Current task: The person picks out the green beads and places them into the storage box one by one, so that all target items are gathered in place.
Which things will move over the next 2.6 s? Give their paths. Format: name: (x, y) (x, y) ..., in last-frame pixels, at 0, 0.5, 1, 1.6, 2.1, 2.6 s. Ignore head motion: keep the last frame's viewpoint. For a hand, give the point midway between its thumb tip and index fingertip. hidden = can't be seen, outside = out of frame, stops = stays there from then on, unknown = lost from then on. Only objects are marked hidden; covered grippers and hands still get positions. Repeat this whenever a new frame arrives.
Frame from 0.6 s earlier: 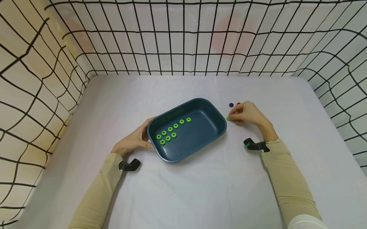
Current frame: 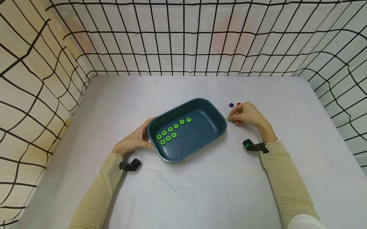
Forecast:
green ring-shaped bead: (228, 119) (228, 119) (228, 113) (208, 96) (181, 121) (180, 131)
right hand: (232, 119) (231, 119) (232, 111) (212, 96) (184, 120) (181, 132)

